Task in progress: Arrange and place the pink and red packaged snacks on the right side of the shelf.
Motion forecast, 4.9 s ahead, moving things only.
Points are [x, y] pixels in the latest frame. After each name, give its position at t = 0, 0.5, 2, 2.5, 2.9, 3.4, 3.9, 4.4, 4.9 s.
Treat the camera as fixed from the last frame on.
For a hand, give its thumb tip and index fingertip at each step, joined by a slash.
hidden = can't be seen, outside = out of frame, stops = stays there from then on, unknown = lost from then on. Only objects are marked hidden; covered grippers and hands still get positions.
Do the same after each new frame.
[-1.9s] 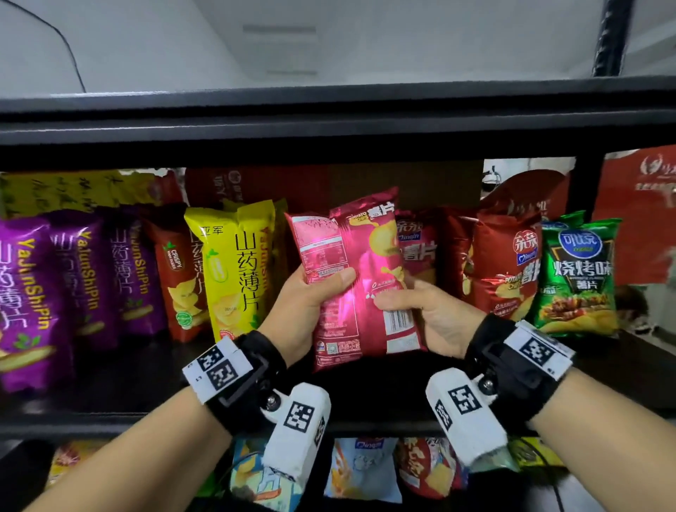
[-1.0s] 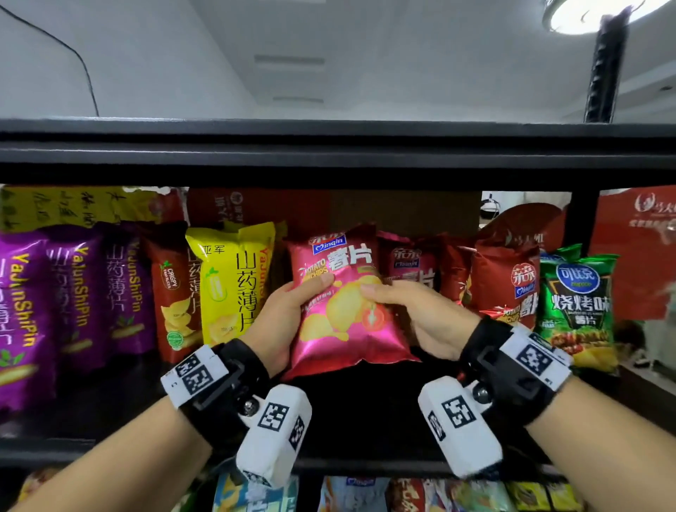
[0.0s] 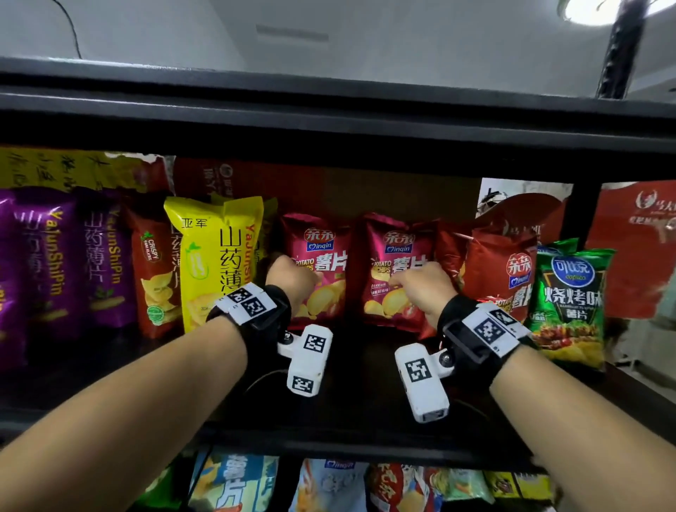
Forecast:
pink potato chip bag: [317, 269] [316, 264] [322, 240] stops
pink potato chip bag: [397, 272] [394, 265] [380, 281] [370, 268] [381, 241] [379, 244] [372, 237] [390, 239] [385, 250]
left hand: [322, 274]/[309, 272] [318, 281]/[320, 272] [376, 317]/[372, 271] [350, 256]/[353, 254] [370, 281]/[368, 269] [368, 294]/[369, 273] [363, 282]/[357, 256] [385, 297]/[368, 236] [382, 287]/[367, 250]
right hand: [387, 283]/[392, 280] [376, 283]/[400, 270] [417, 234]/[394, 261] [374, 272]/[366, 259] [400, 234]/[374, 250] [394, 245]/[391, 236] [387, 252]/[393, 231] [399, 242]/[377, 237] [400, 290]/[366, 277]

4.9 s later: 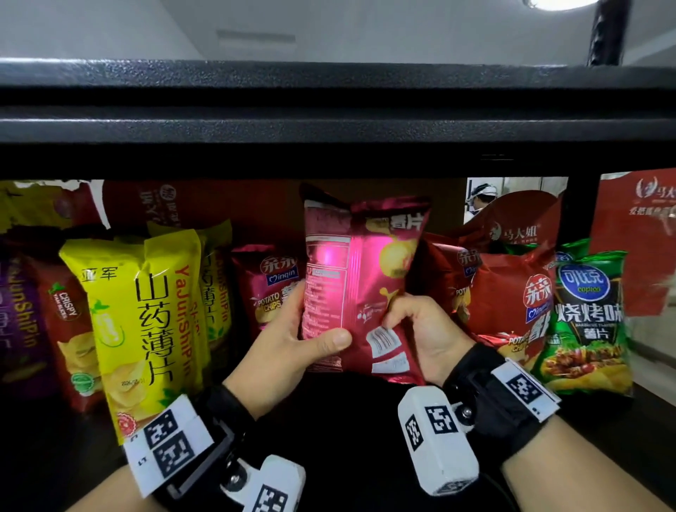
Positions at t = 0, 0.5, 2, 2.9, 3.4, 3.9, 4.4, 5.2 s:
pink potato chip bag: [359, 285] [354, 277] [349, 303] [324, 322] [314, 320] [304, 336] stops
red potato chip bag: [511, 304] [511, 304] [511, 304] [511, 304] [487, 330] [452, 346] [441, 374] [505, 333]
left hand: [358, 336]/[340, 279] [349, 328]/[320, 275] [303, 320]/[279, 286] [339, 337]/[286, 284] [319, 335]/[265, 271] [372, 322]/[333, 284] [449, 310]/[429, 289] [394, 377]/[452, 285]
right hand: [383, 330]/[344, 309] [356, 307]/[355, 269] [344, 330]/[347, 293] [422, 296]/[419, 261] [469, 321]/[541, 258] [443, 340]/[458, 298] [450, 310]/[437, 303] [516, 272]/[478, 285]

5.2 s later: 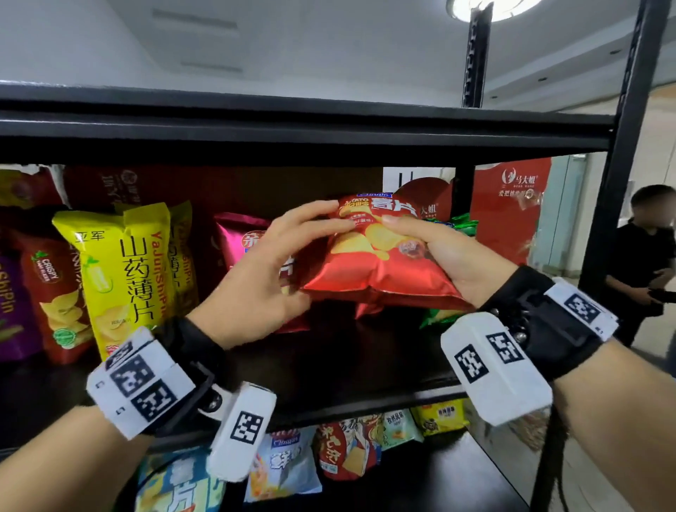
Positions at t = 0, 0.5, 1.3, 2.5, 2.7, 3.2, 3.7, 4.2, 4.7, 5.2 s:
red potato chip bag: [378, 255] [396, 267] [360, 241] [351, 270] [342, 271] [341, 273] [344, 275] [378, 261] [341, 268] [332, 275]
left hand: [316, 288]/[346, 227] [369, 268]/[375, 241] [342, 194]/[342, 181] [378, 282]/[341, 229] [371, 286]/[335, 233] [360, 286]/[327, 237] [348, 292]/[328, 244] [349, 279]/[323, 259] [368, 274]/[347, 237] [349, 272]/[313, 249]
right hand: [382, 219]/[365, 229] [377, 234]/[349, 254] [389, 239]/[366, 244] [389, 245]/[368, 222] [387, 245]/[360, 234] [378, 263]/[378, 228] [367, 293]/[356, 269] [364, 289]/[374, 259] [383, 284]/[361, 246] [385, 284]/[384, 262]

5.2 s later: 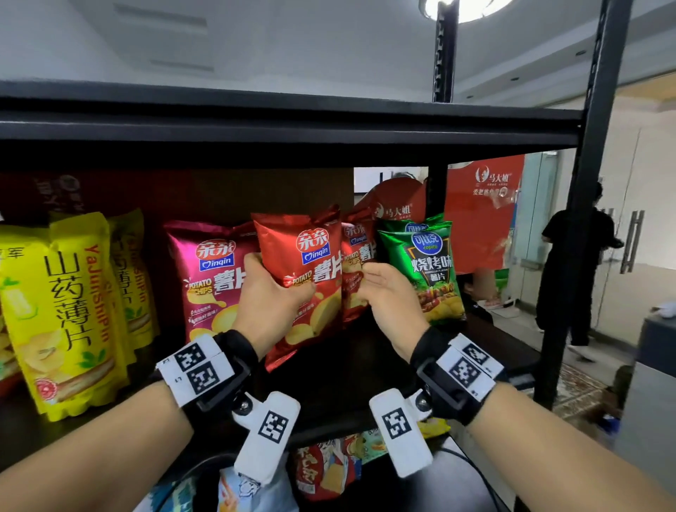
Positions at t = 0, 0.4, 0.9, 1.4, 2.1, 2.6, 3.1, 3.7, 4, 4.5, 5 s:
red potato chip bag: [299, 285] [307, 287] [310, 285] [305, 286] [312, 275] [312, 266] [296, 259] stops
red potato chip bag: [358, 259] [359, 259] [358, 254] [358, 262] [395, 236] [388, 257] [366, 282] [338, 296] [334, 297] [326, 298] [339, 279]
left hand: [317, 281]/[278, 257] [306, 282]/[280, 266] [327, 297]/[282, 273] [319, 301]/[279, 273] [318, 287]/[284, 265] [304, 289]/[292, 268] [320, 238]/[316, 241] [344, 266]/[319, 238] [338, 257]/[317, 241] [325, 247]/[309, 239] [301, 278]/[306, 215]
right hand: [356, 292]/[356, 268] [348, 275]/[366, 265] [342, 273]/[345, 275] [335, 275]/[340, 268] [375, 238]/[408, 219] [374, 263]/[388, 235] [358, 296]/[361, 257] [341, 292]/[337, 257] [338, 282]/[334, 257] [339, 288]/[336, 264] [352, 248]/[339, 266]

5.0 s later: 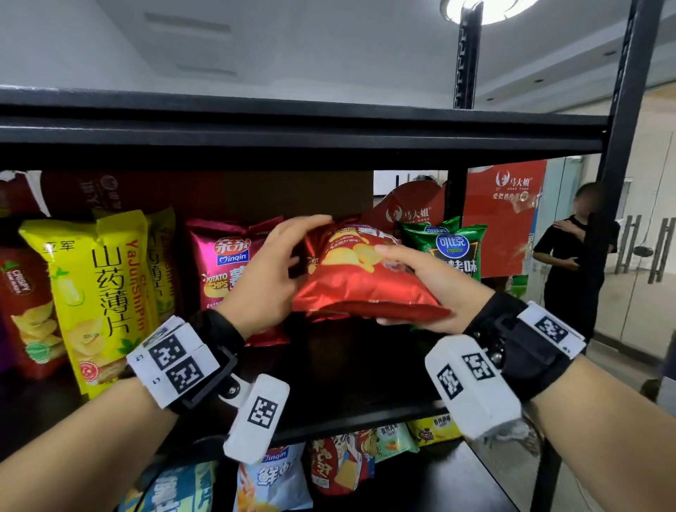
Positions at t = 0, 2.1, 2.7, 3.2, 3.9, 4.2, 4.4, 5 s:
red potato chip bag: [364, 274] [382, 274] [376, 268] [336, 255] [322, 246] [317, 258] [333, 275] [354, 276]
left hand: [322, 276]/[329, 216] [332, 271]/[353, 241] [384, 267]/[372, 249] [351, 271]/[334, 244] [361, 291]/[323, 243] [332, 261]/[321, 239] [321, 243]/[327, 251] [365, 292]/[351, 267]
right hand: [373, 249]/[359, 265] [388, 248]/[378, 261] [406, 233]/[379, 216] [381, 261]/[375, 245] [336, 309]/[350, 229] [351, 290]/[346, 234] [360, 267]/[350, 279] [358, 316]/[341, 289]

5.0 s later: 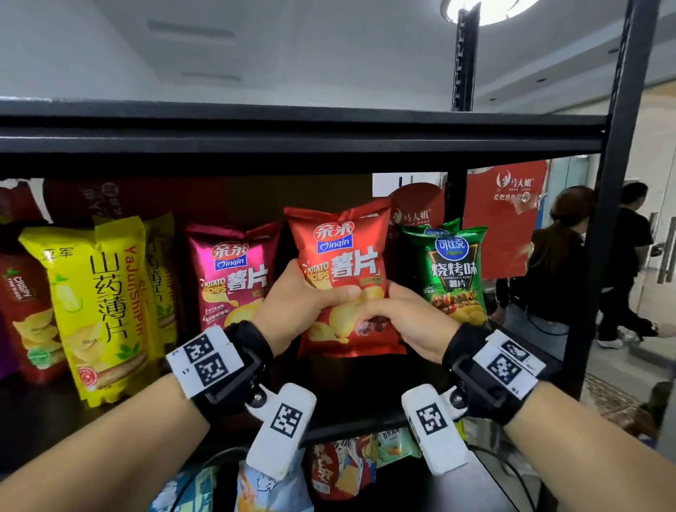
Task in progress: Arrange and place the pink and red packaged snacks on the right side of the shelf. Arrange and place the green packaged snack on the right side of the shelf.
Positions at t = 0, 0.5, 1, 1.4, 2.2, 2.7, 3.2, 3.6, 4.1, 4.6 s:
red potato chip bag: [344, 280] [338, 283] [329, 274] stops
green barbecue chip bag: [451, 277] [449, 279] [439, 284] [424, 280] [394, 308] [424, 281] [444, 264] [422, 285] [416, 287] [448, 263]
left hand: [362, 295]/[349, 270] [339, 290]/[302, 277] [324, 281]/[291, 248] [405, 272]/[367, 245] [398, 318]/[371, 276] [361, 286]/[378, 242] [415, 294]/[406, 232] [410, 233]/[414, 234] [378, 237]/[388, 240] [398, 294]/[406, 238]
right hand: [355, 319]/[338, 292] [429, 272]/[474, 259] [419, 286]/[438, 288] [395, 295]/[415, 263] [402, 278]/[394, 272] [427, 255]/[413, 255] [491, 208]/[427, 246] [428, 264]/[414, 242] [432, 241]/[405, 250] [439, 268]/[407, 281]

